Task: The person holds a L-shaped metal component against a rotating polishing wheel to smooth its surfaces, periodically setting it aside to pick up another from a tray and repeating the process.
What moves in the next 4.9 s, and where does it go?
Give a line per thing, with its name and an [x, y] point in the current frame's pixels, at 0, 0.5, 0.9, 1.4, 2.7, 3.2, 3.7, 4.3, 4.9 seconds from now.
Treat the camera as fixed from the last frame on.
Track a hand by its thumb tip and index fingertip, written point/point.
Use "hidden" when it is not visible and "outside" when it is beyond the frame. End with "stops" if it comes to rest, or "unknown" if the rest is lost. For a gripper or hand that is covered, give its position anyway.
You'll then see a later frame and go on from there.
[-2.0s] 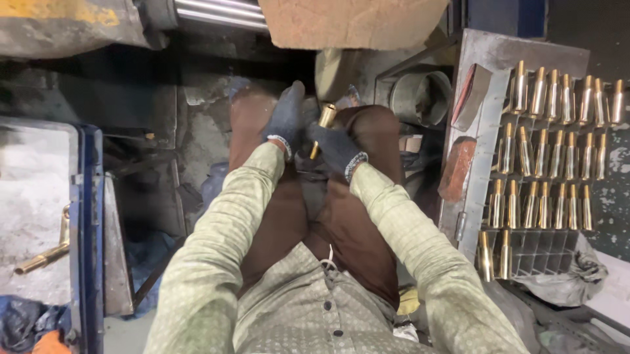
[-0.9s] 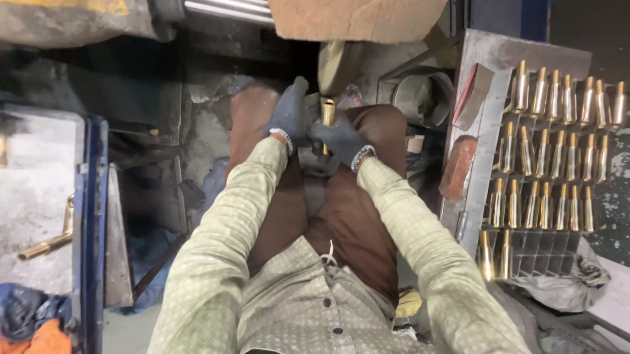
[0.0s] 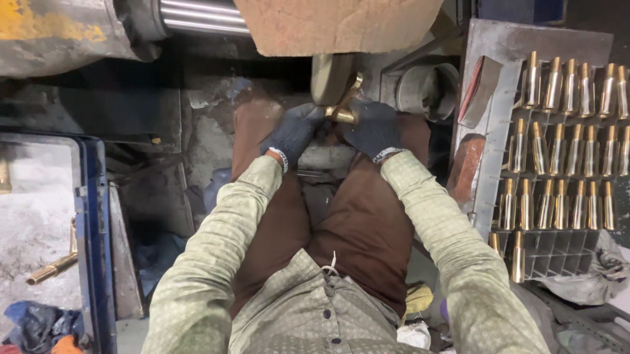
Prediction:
L-shaped brass component: [345, 106] [337, 109] [337, 150] [336, 108] [310, 158] [319, 150] [327, 150] [322, 146] [318, 128]
short steel rod: [471, 220] [471, 220] [471, 220] [471, 220] [471, 220] [462, 206] [455, 216] [363, 163] [352, 138]
left hand: [322, 110]/[330, 122] [319, 108]/[328, 117] [304, 119]/[326, 121] [275, 105]/[295, 98] [312, 160]/[313, 151] [308, 153]/[306, 142] [295, 139]/[308, 142] [286, 137]/[298, 138] [278, 125]/[287, 132]
right hand: [341, 129]/[350, 114] [334, 129]/[335, 123] [342, 201]/[337, 191] [325, 120]/[325, 118] [371, 192]/[398, 171] [447, 214]/[473, 210] [445, 211]/[448, 220] [377, 165]/[371, 155] [361, 133]/[352, 126]

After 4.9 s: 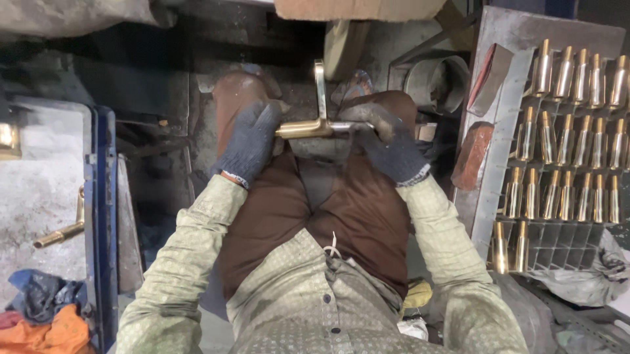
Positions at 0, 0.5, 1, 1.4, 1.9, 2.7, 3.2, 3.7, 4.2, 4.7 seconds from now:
L-shaped brass component: [315, 116] [319, 95] [311, 93] [339, 150] [343, 127] [331, 110] [334, 113] [344, 115] stops
short steel rod: [349, 127] [349, 100] [343, 96] [373, 165] [384, 135] [360, 116] [368, 123] [385, 126] [378, 119] [372, 119]
left hand: [273, 112]/[283, 120] [285, 80]/[295, 80] [279, 73]/[291, 77] [298, 147]/[303, 114] [309, 101]/[313, 87] [303, 83]/[305, 84] [304, 88]/[308, 69] [313, 88]/[315, 77] [304, 88]/[306, 77] [306, 86]/[308, 73]
right hand: [360, 122]/[350, 114] [360, 93]/[357, 99] [351, 80]/[353, 92] [375, 164]/[378, 158] [374, 137]/[379, 123] [369, 110]/[365, 113] [377, 116]/[373, 117] [376, 129]/[384, 117] [367, 123]/[374, 112] [372, 119]/[374, 115]

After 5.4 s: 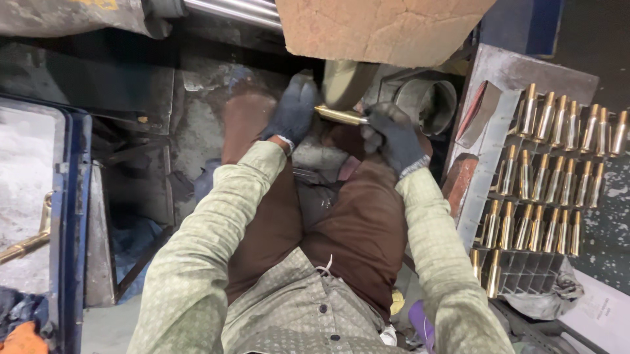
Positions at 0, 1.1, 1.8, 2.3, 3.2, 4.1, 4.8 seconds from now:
L-shaped brass component: [339, 115] [346, 122] [345, 118] [334, 127] [326, 116] [335, 165] [514, 216]
short steel rod: [365, 121] [366, 117] [362, 115] [373, 140] [347, 118] [360, 200] hidden
left hand: [310, 85]/[312, 82] [312, 87]/[313, 83] [307, 82]/[311, 80] [308, 97]/[313, 80] [295, 81]/[303, 78] [331, 103]/[346, 91] [352, 118]/[355, 107]
right hand: [373, 117]/[373, 117] [378, 107]/[373, 112] [372, 105]/[369, 113] [370, 142]/[373, 133] [356, 112]/[359, 115] [361, 211]/[371, 201] [514, 271]/[498, 253]

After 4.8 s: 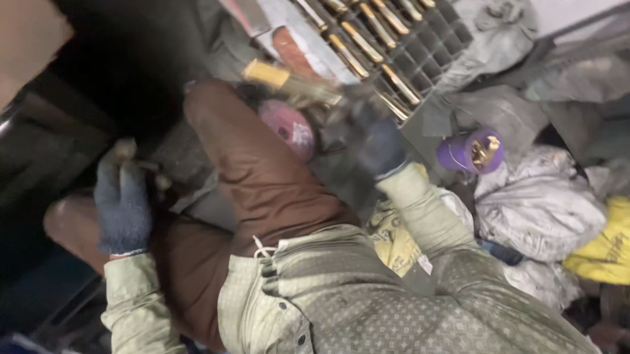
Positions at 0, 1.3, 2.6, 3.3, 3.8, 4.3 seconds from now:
L-shaped brass component: [293, 84] [405, 78] [387, 72] stops
short steel rod: hidden [426, 100] hidden [364, 106] [336, 112] [297, 122]
red-brown polishing compound bar: [294, 54] [294, 54] [294, 54] [294, 54] [274, 67] [179, 148]
left hand: [128, 167]/[130, 149] [179, 184]/[168, 176] [188, 198]/[184, 195] [172, 185]/[172, 176] [167, 182]/[167, 172] [159, 182]/[145, 171]
right hand: [368, 102]/[351, 101] [435, 91]/[428, 100] [421, 83]/[412, 84] [360, 116]/[371, 102] [297, 99]/[310, 75] [201, 149]/[193, 118]

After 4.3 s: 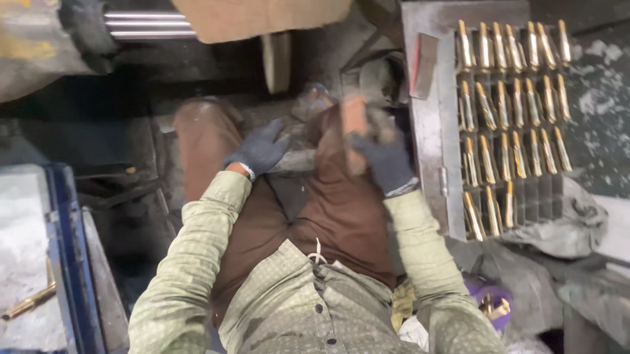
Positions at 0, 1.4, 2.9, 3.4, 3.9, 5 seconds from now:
red-brown polishing compound bar: [354, 133] [440, 119] [442, 124] stops
L-shaped brass component: hidden outside [21, 219] [48, 238] [158, 181] [307, 97]
left hand: [289, 136]/[282, 119] [272, 148]/[228, 106] [32, 220]/[16, 231] [41, 238]/[33, 251] [222, 154]/[203, 141] [249, 87]/[294, 93]
right hand: [353, 141]/[363, 115] [410, 105]/[440, 96] [356, 118]/[373, 99] [345, 118]/[360, 98] [297, 174]/[301, 124] [301, 111]/[303, 115]

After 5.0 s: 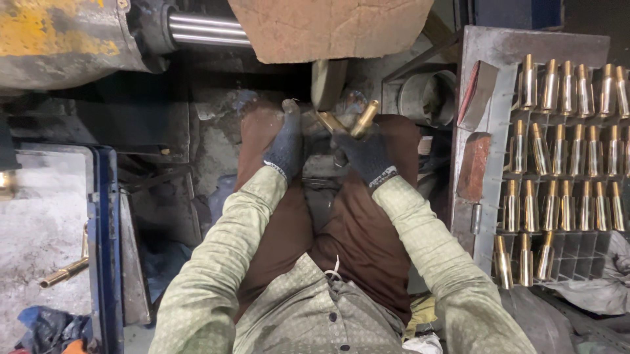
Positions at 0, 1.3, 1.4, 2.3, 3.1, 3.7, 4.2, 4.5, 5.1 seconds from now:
L-shaped brass component: [349, 125] [356, 151] [358, 143] [346, 109] [341, 112] [333, 122] [335, 191] [338, 189] [333, 153]
left hand: [292, 102]/[332, 114] [312, 140]/[322, 137] [311, 137]/[321, 134] [306, 108]/[314, 115] [305, 108]/[314, 118] [300, 103]/[312, 118] [304, 135]/[324, 136] [315, 139]/[332, 136] [318, 117]/[329, 123]
right hand: [337, 133]/[338, 137] [367, 162]/[370, 138] [370, 155]/[372, 137] [352, 121]/[352, 113] [351, 118]/[348, 119] [346, 115]/[345, 124] [334, 205]/[356, 190] [329, 203]/[351, 186] [353, 150]/[349, 148]

